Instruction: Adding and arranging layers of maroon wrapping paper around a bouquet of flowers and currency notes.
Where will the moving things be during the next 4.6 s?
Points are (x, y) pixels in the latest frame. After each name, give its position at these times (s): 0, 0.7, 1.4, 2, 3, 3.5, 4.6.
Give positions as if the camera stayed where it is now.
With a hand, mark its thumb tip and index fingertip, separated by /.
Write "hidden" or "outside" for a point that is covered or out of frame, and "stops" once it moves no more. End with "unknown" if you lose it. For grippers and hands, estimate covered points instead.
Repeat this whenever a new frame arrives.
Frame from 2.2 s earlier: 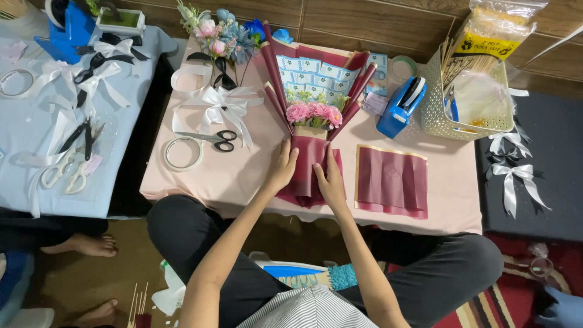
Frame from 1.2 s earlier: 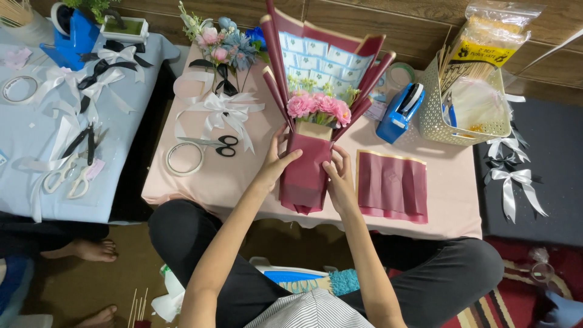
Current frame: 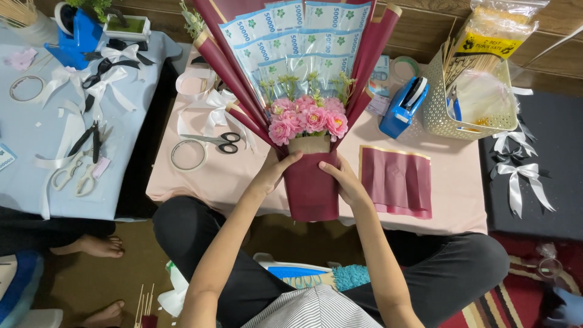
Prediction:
maroon-wrapped bouquet of pink flowers and banknotes: (308, 111) (310, 114) (311, 118) (304, 116) (300, 115) (294, 111) (317, 107)
left hand: (304, 153)/(295, 132) (303, 143)/(295, 131) (297, 152)/(292, 133) (298, 148)/(289, 136) (295, 145)/(284, 133) (298, 143)/(283, 127) (283, 136)/(286, 130)
right hand: (315, 161)/(315, 147) (318, 164)/(317, 158) (322, 168)/(321, 156) (338, 155)/(323, 147) (364, 148)/(356, 148) (320, 168)/(325, 149) (327, 164)/(331, 145)

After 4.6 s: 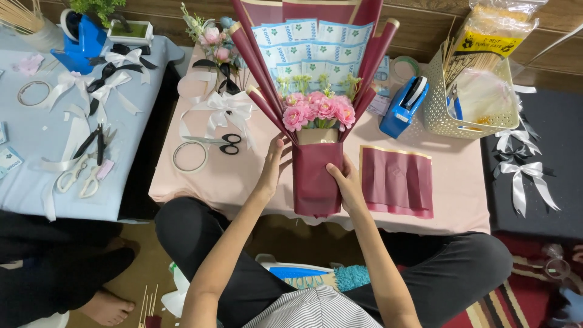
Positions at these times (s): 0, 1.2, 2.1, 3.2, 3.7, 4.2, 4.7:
maroon-wrapped bouquet of pink flowers and banknotes: (316, 108) (300, 113) (302, 116) (296, 119) (296, 118) (297, 118) (313, 112)
left hand: (281, 136)/(286, 130) (298, 151)/(290, 137) (296, 151)/(296, 139) (305, 159)/(296, 141) (303, 158)/(296, 144) (301, 156)/(298, 144) (297, 148)/(296, 134)
right hand: (326, 163)/(330, 145) (318, 173)/(323, 150) (313, 174)/(321, 148) (315, 176)/(320, 151) (319, 174)/(319, 154) (318, 176)/(318, 158) (328, 167)/(327, 156)

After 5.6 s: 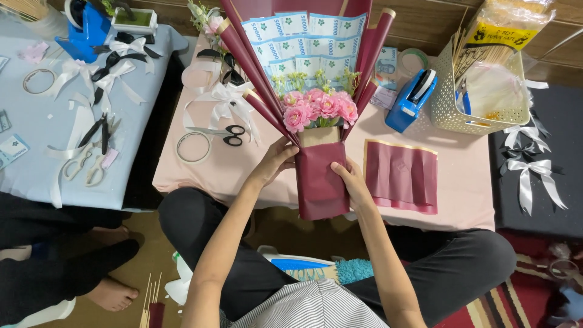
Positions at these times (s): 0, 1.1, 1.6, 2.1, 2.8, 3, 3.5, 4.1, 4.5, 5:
maroon-wrapped bouquet of pink flowers and banknotes: (316, 106) (333, 99) (325, 96) (286, 88) (293, 90) stops
left hand: (300, 146)/(303, 135) (306, 144)/(294, 129) (320, 165)/(317, 148) (311, 160)/(302, 144) (312, 150)/(297, 131) (314, 151)/(300, 132) (316, 155)/(301, 133) (315, 153)/(301, 137) (310, 151)/(295, 134) (309, 149)/(296, 133)
right hand: (331, 163)/(328, 155) (334, 155)/(337, 143) (324, 157)/(351, 130) (335, 161)/(344, 134) (326, 163)/(346, 136) (325, 164)/(344, 137) (321, 166)/(339, 139) (318, 166)/(336, 139) (329, 157)/(348, 131) (423, 114)/(423, 110)

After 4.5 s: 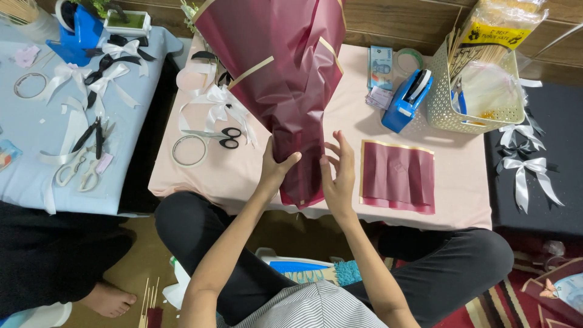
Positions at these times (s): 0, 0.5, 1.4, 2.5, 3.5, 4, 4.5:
maroon-wrapped bouquet of pink flowers and banknotes: (290, 93) (293, 91) (274, 90) stops
left hand: (306, 152)/(291, 136) (305, 150)/(292, 134) (295, 145)/(281, 130) stops
right hand: (325, 158)/(343, 132) (418, 113)/(418, 110) (406, 111)/(408, 116) (383, 136)/(384, 134) (301, 145)/(291, 105) (300, 143)/(293, 99) (297, 142)/(287, 98)

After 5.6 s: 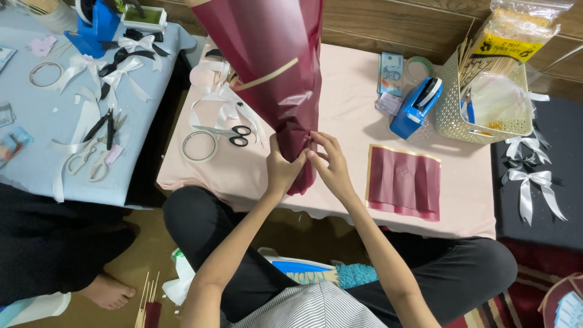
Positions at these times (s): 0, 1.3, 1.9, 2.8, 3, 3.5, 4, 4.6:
maroon-wrapped bouquet of pink flowers and banknotes: (281, 87) (321, 131) (322, 132) (320, 132) (320, 132) (324, 129) (320, 126) (317, 118)
left hand: (311, 152)/(287, 133) (306, 146)/(303, 144) (317, 152)/(304, 147) (314, 151)/(303, 149) (315, 150)/(304, 149) (311, 139)/(310, 146) (324, 171)/(306, 159) (323, 170)/(302, 165)
right hand: (308, 153)/(310, 132) (341, 156)/(339, 154) (334, 156)/(337, 154) (338, 153)/(337, 154) (344, 151)/(340, 152) (342, 172)/(340, 164) (339, 168)/(335, 165) (352, 156)/(343, 157)

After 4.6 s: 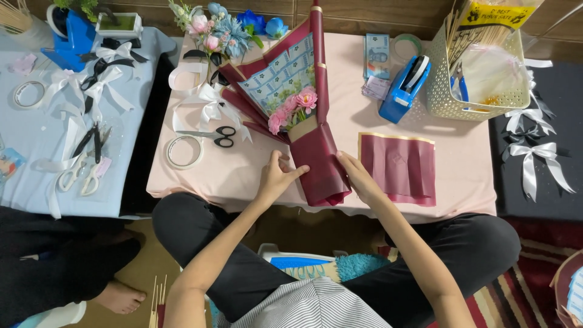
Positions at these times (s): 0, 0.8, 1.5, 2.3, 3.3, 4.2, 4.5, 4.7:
maroon-wrapped bouquet of pink flowers and banknotes: (294, 113) (314, 92) (320, 95) (294, 90) (288, 82) (287, 86) stops
left hand: (307, 166)/(286, 162) (297, 159)/(305, 148) (306, 170)/(301, 155) (284, 151)/(281, 143) stops
right hand: (331, 151)/(324, 152) (319, 173)/(327, 146) (303, 187)/(312, 158) (415, 101)/(413, 96) (411, 87)/(417, 94) (409, 92)/(413, 90) (405, 98)/(429, 98) (404, 99)/(428, 99)

